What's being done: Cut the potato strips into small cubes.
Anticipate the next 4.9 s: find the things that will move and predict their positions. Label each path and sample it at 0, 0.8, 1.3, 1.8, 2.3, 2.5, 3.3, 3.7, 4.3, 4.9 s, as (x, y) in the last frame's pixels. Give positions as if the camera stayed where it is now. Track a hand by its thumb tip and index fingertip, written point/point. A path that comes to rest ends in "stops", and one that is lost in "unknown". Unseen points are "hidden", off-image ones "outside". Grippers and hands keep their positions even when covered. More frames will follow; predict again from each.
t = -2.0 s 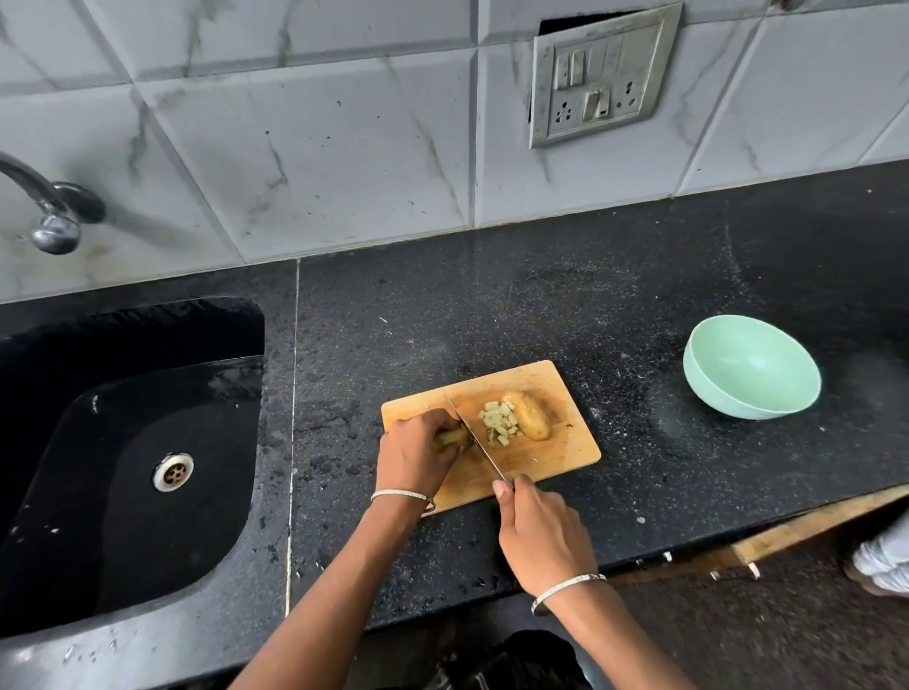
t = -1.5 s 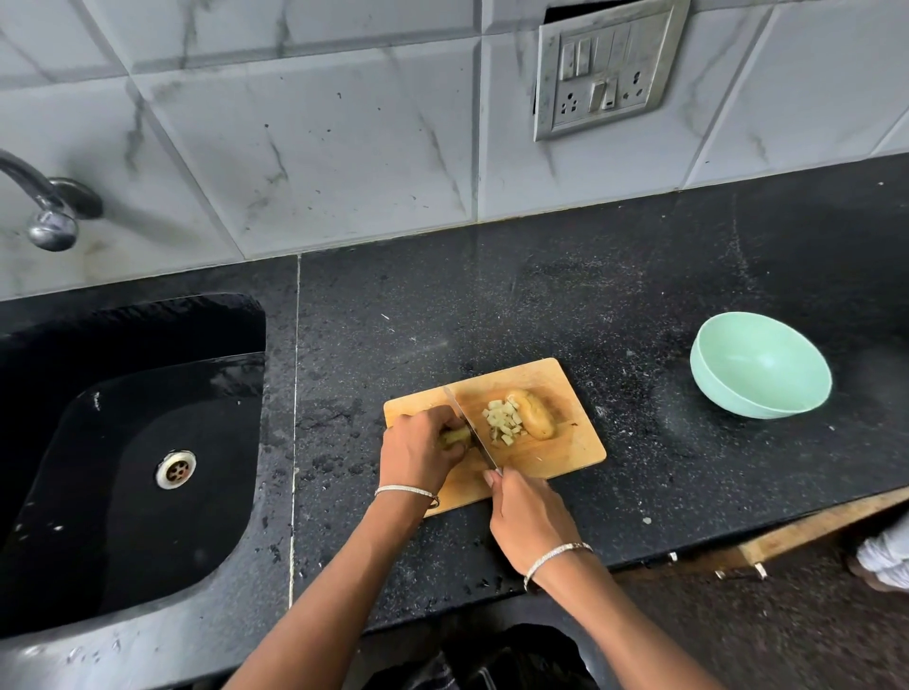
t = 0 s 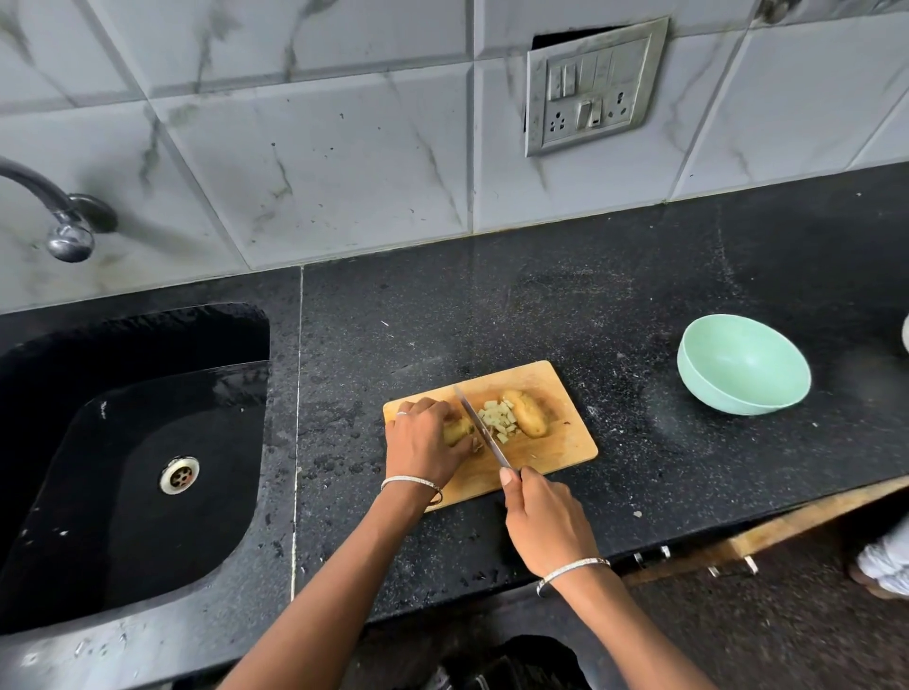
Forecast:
black-handled kitchen knife: (497, 451) (503, 455) (498, 455) (509, 466) (493, 457) (492, 455) (516, 456) (494, 461) (505, 460) (488, 472)
left hand: (473, 436)/(457, 414) (480, 439)/(462, 411) (471, 428)/(463, 412) (474, 429)/(461, 411) (470, 431)/(460, 412) (471, 432)/(459, 414) (473, 428)/(471, 410) (445, 405)/(452, 398) (461, 436)/(447, 417) (458, 443)/(451, 418)
right hand: (506, 465)/(513, 494) (512, 471)/(518, 499) (505, 470)/(513, 486) (523, 481)/(527, 508) (504, 472)/(508, 493) (500, 469)/(506, 493) (530, 474)/(533, 503) (505, 475)/(509, 498) (514, 475)/(518, 503) (494, 488)/(498, 514)

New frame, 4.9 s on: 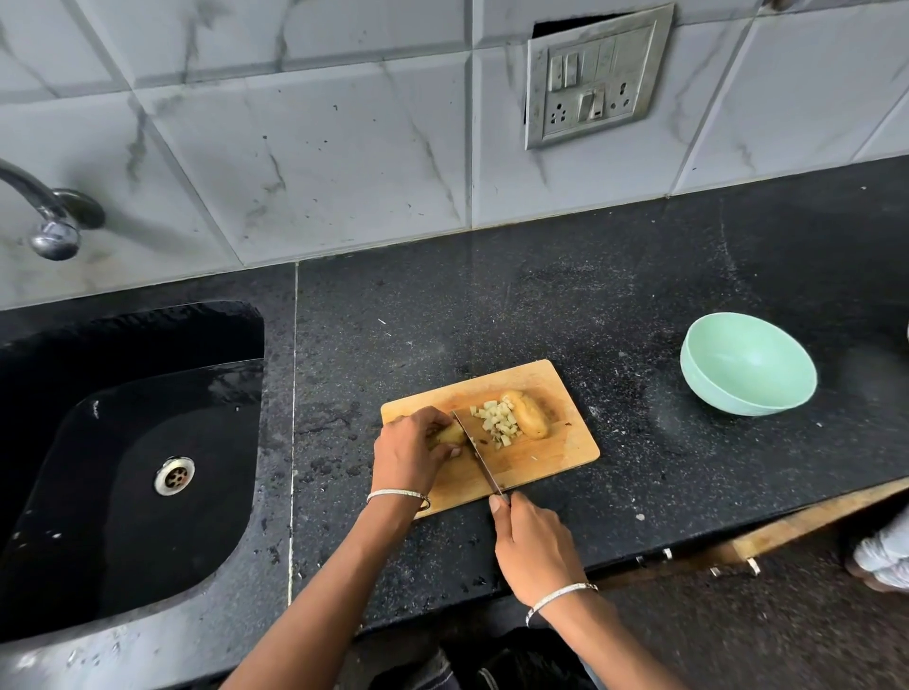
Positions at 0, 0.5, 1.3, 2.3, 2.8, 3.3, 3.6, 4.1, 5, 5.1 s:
black-handled kitchen knife: (489, 475) (486, 471) (476, 465) (488, 468) (493, 469) (508, 475) (514, 458) (493, 469) (494, 463) (491, 462)
right hand: (495, 493)/(499, 518) (493, 483)/(500, 506) (482, 481)/(491, 497) (488, 469)/(489, 501) (498, 470)/(499, 500) (514, 474)/(512, 508) (521, 459)/(518, 509) (503, 482)/(506, 503) stops

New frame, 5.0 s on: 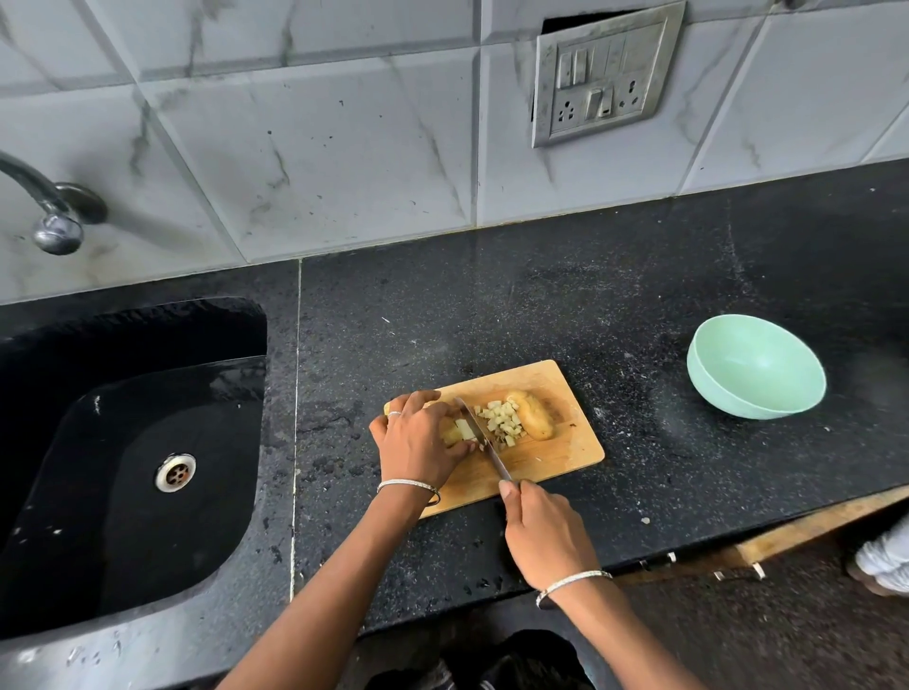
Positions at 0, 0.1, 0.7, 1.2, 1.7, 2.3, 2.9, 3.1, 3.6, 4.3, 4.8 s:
black-handled kitchen knife: (498, 464) (495, 463) (488, 463) (498, 460) (516, 451) (552, 463) (509, 452) (505, 461) (508, 460) (493, 471) (481, 471)
bunch of potato strips: (453, 432) (451, 433) (451, 431) (450, 431) (454, 430) (470, 441) (445, 436) (446, 437) (440, 430) (443, 437) (442, 443)
left hand: (475, 441)/(460, 405) (475, 441)/(459, 406) (466, 438)/(456, 416) (466, 434)/(458, 418) (479, 436)/(475, 397) (486, 422)/(490, 409) (446, 442)/(434, 411) (453, 453)/(463, 436) (464, 452)/(454, 451) (459, 444)/(444, 420) (460, 445)/(446, 423)
right hand: (505, 478)/(507, 504) (502, 478)/(507, 503) (491, 477)/(499, 497) (507, 477)/(517, 490) (522, 462)/(523, 509) (572, 482)/(586, 521) (518, 469)/(521, 501) (514, 478)/(519, 506) (517, 478)/(523, 507) (502, 485)/(511, 517) (489, 491)/(494, 509)

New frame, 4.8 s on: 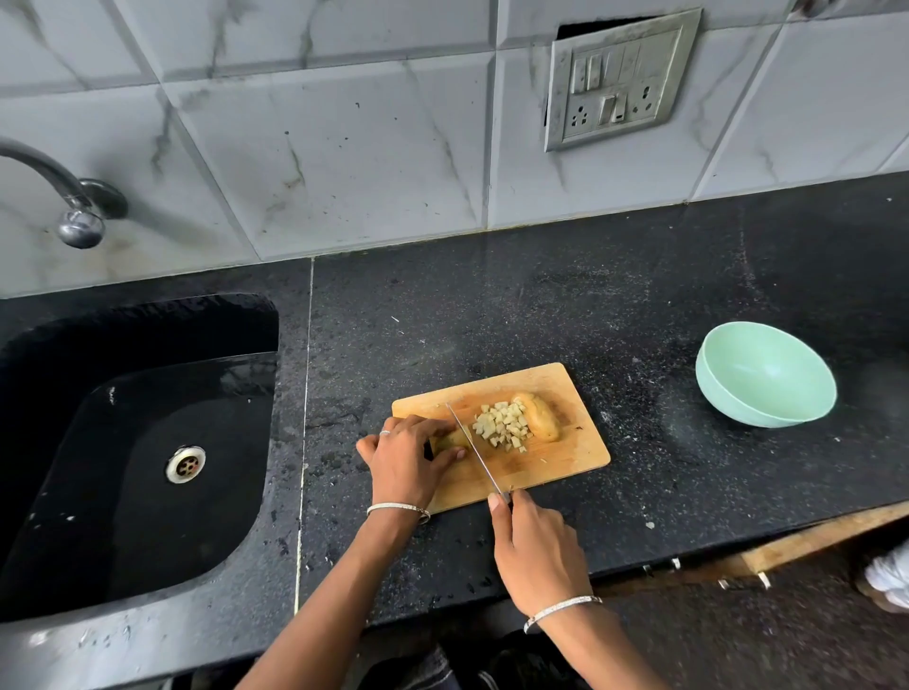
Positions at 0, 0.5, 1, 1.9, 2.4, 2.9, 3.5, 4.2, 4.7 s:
black-handled kitchen knife: (487, 471) (477, 459) (481, 471) (494, 463) (500, 462) (504, 461) (501, 461) (495, 464) (485, 459)
right hand: (495, 490)/(499, 509) (478, 475)/(484, 494) (484, 487)/(491, 502) (501, 478)/(503, 510) (508, 477)/(513, 503) (512, 476)/(517, 500) (509, 479)/(513, 508) (503, 478)/(504, 499) (490, 480)/(500, 490)

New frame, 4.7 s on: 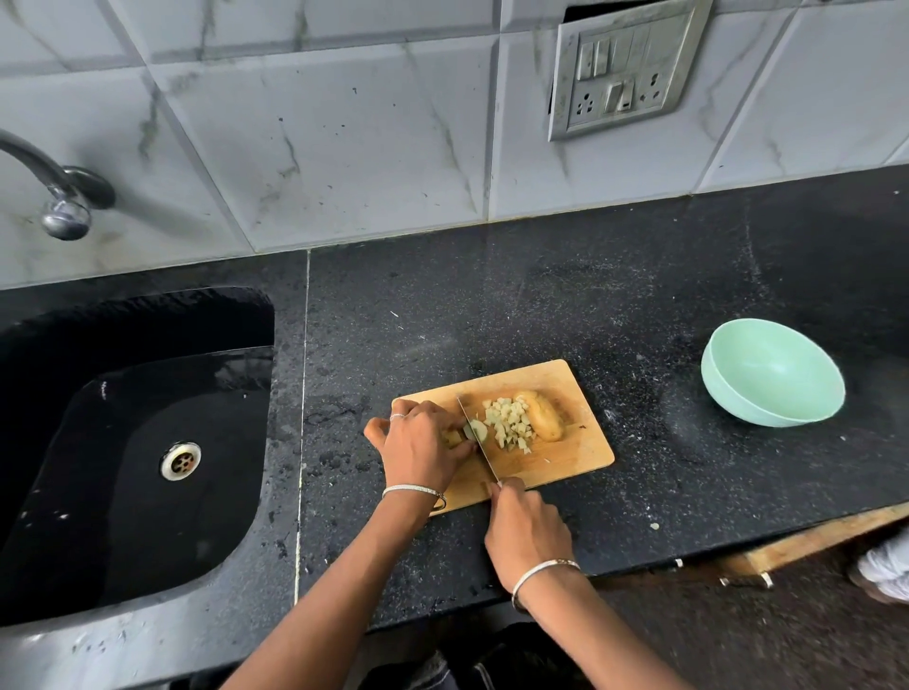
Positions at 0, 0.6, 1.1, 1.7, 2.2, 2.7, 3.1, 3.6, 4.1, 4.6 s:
black-handled kitchen knife: (487, 460) (514, 456) (524, 455) (519, 470) (491, 477) (479, 469) (484, 468) (499, 477) stops
left hand: (474, 437)/(463, 420) (476, 427)/(469, 407) (469, 412)/(471, 408) (455, 446)/(447, 422) (462, 445)/(452, 433) (461, 442)/(451, 432) (461, 441)/(452, 432) (467, 446)/(453, 418) stops
right hand: (492, 481)/(503, 490) (524, 476)/(524, 505) (532, 477)/(529, 502) (527, 486)/(529, 512) (501, 493)/(505, 520) (485, 485)/(492, 499) (494, 478)/(498, 510) (503, 475)/(504, 518) (510, 473)/(516, 506) (505, 477)/(509, 511)

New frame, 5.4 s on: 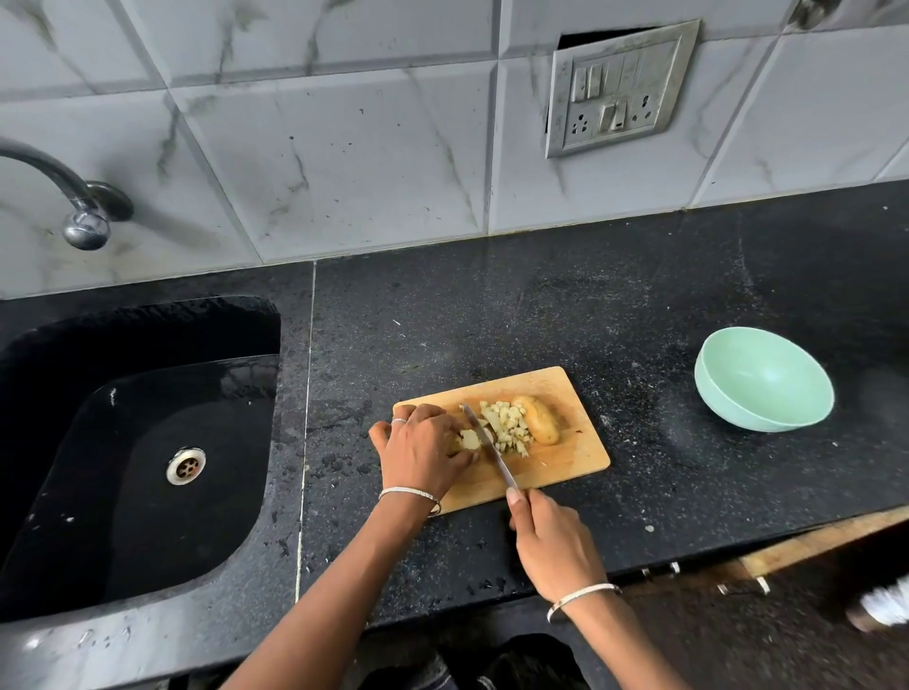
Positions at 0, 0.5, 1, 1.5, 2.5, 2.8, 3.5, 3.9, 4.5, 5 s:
left hand: (477, 450)/(465, 423) (470, 450)/(459, 425) (474, 449)/(461, 424) (470, 449)/(462, 425) (472, 445)/(464, 422) (473, 445)/(471, 418) (456, 442)/(453, 430) (460, 440)/(457, 431) (460, 436)/(457, 428) (470, 450)/(460, 422)

